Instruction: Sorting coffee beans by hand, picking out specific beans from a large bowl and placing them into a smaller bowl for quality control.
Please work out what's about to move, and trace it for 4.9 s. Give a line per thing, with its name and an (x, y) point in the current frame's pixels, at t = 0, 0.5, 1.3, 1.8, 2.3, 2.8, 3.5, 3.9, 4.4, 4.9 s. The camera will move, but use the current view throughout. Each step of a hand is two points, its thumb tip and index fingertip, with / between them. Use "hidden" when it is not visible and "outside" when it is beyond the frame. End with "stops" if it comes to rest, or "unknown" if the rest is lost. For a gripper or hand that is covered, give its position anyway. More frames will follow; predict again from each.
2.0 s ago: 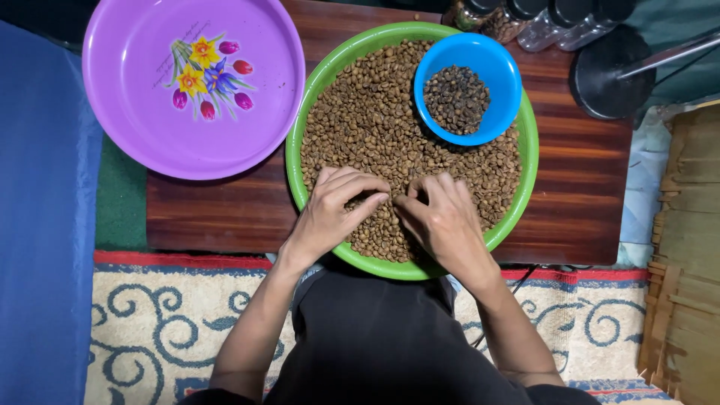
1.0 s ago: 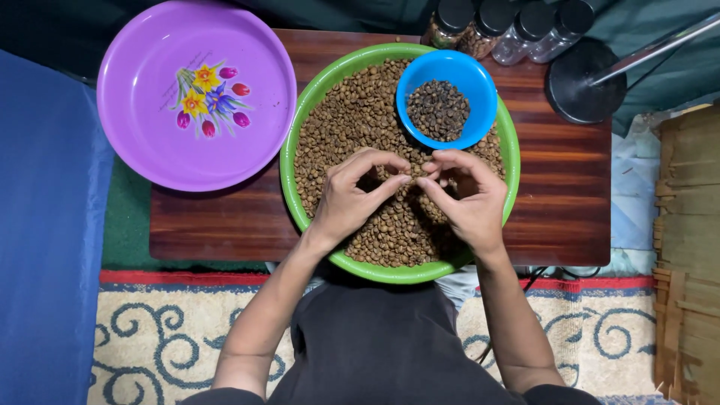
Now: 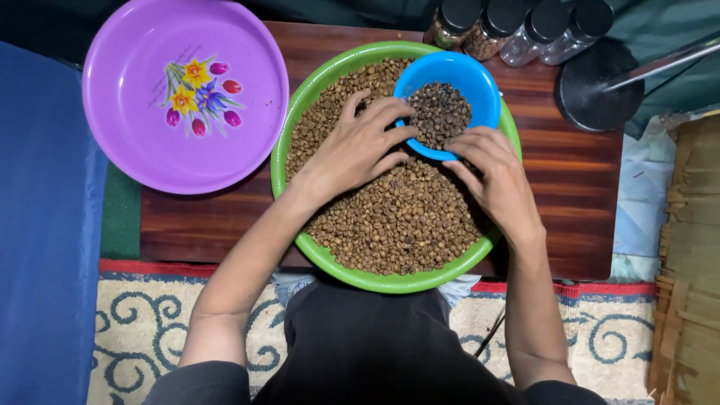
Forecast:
small blue plastic bowl: (448, 105) (406, 130) stops
left hand: (406, 159)/(413, 136) (343, 169)/(374, 161) (406, 258)/(404, 225) (363, 213)/(365, 197) (363, 236)/(364, 206) (370, 225)/(372, 208) (374, 214)/(376, 205) (384, 213)/(381, 204) (396, 203)/(391, 198) (368, 201)/(366, 193)
right hand: (443, 162)/(444, 147) (406, 189)/(403, 175) (411, 258)/(427, 207) (439, 206)/(435, 186) (419, 227)/(418, 216) (392, 215)/(395, 204) (401, 210)/(401, 204) (426, 165)/(428, 164) (426, 186)/(428, 179) (417, 199)/(421, 191)

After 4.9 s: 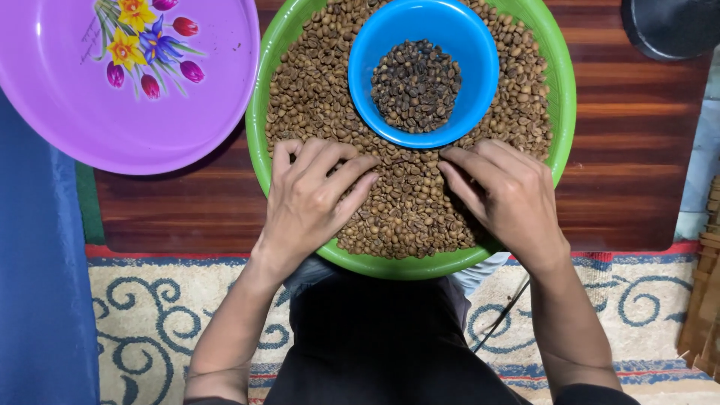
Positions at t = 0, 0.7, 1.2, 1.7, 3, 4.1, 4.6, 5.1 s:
left hand: (376, 172)/(373, 162) (396, 170)/(384, 160) (386, 167)/(383, 161) (398, 191)/(395, 180) (402, 193)/(401, 176) (370, 182)/(365, 170) (366, 176)/(354, 182) (379, 154)/(375, 139)
right hand: (441, 165)/(447, 154) (453, 157)/(459, 154) (436, 126)/(435, 113) (431, 160)/(430, 141) (415, 196)/(416, 182) (387, 200)/(387, 186) (385, 198)/(389, 186) (395, 191)/(397, 179)

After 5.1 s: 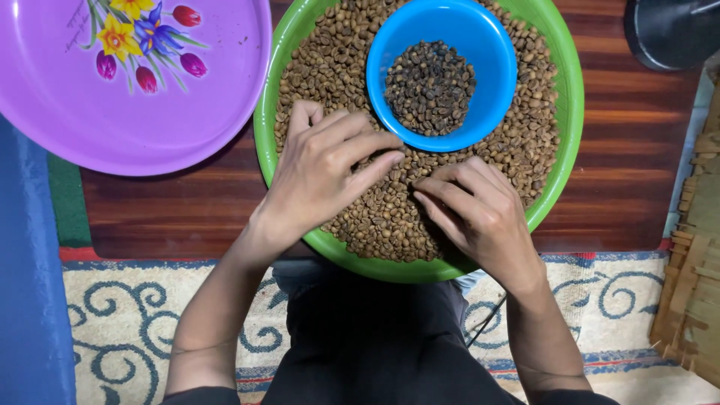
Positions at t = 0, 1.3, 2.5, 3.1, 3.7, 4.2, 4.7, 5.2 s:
left hand: (400, 157)/(396, 142) (400, 226)/(398, 197) (372, 170)/(367, 153) (361, 195)/(366, 150) (386, 246)/(390, 213) (357, 209)/(378, 178) (367, 198)/(376, 172) (402, 235)/(411, 225)
right hand: (416, 195)/(418, 183) (466, 192)/(471, 175) (477, 175)/(479, 155) (427, 204)/(435, 178) (396, 241)/(401, 208) (440, 208)/(424, 196) (452, 211)/(445, 187) (427, 262)/(419, 230)

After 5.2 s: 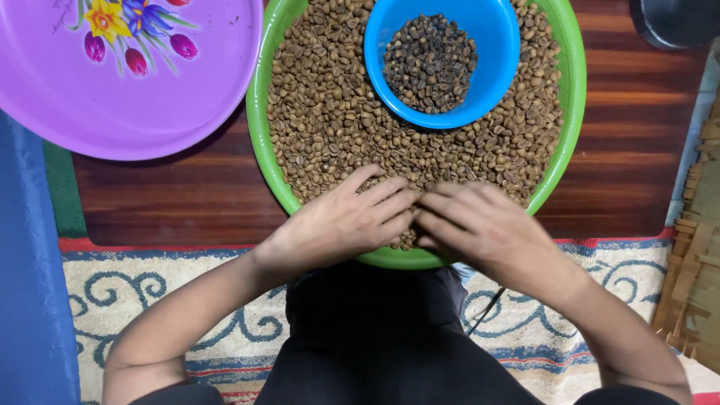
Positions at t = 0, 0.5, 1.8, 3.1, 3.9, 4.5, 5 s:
left hand: (398, 220)/(407, 209) (351, 184)/(360, 185) (354, 192)/(355, 170) (327, 164)/(338, 154) (340, 159)/(336, 143) (294, 170)/(300, 179) (373, 187)/(371, 169)
right hand: (424, 246)/(415, 214) (468, 201)/(443, 193) (420, 202)/(397, 185) (419, 200)/(415, 179) (410, 209)/(392, 182) (365, 185)/(345, 170) (380, 188)/(381, 175)

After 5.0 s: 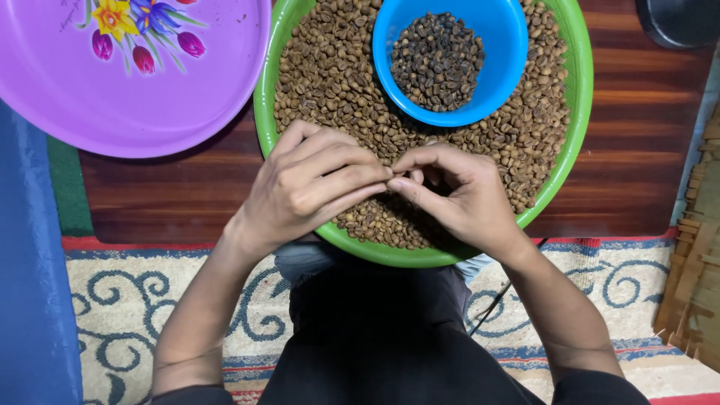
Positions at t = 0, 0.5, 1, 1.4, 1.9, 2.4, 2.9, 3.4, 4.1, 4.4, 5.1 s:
coffee bean: (390, 175) (414, 180) hidden hidden hidden hidden hidden hidden hidden hidden hidden
left hand: (386, 184)/(385, 166) (411, 182)/(407, 171) (424, 83)/(410, 68) (432, 78)/(398, 62) (385, 143)/(380, 128) (379, 170)/(375, 159) (420, 188)/(418, 174) (357, 172)/(364, 162) (383, 207)/(375, 204) (382, 196)/(380, 198) (397, 159)/(392, 157)
right hand: (393, 186)/(394, 173) (423, 182)/(418, 174) (435, 198)/(435, 180) (410, 211)/(399, 195) (391, 201)/(395, 195) (389, 204)/(400, 190) (425, 190)/(426, 174) (388, 211)/(389, 194) (424, 203)/(417, 189) (427, 205)/(424, 192) (425, 197)/(424, 178)

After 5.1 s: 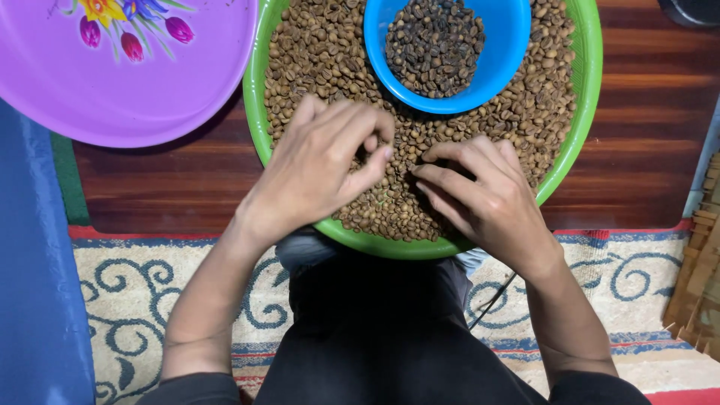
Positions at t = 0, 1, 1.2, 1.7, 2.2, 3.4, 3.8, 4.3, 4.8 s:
left hand: (388, 149)/(384, 146) (416, 54)/(415, 49) (419, 70)/(410, 67) (354, 200)/(358, 183) (342, 219)/(335, 217) (378, 203)/(362, 205) (339, 145)/(328, 96) (333, 158)/(334, 128) (332, 180)/(353, 160)
right hand: (419, 188)/(417, 168) (403, 226)/(395, 222) (409, 217)/(400, 216) (398, 213)/(394, 210) (406, 211)/(398, 193) (441, 179)/(448, 165) (468, 158)/(469, 124) (360, 168)/(355, 133) (398, 185)/(378, 161)

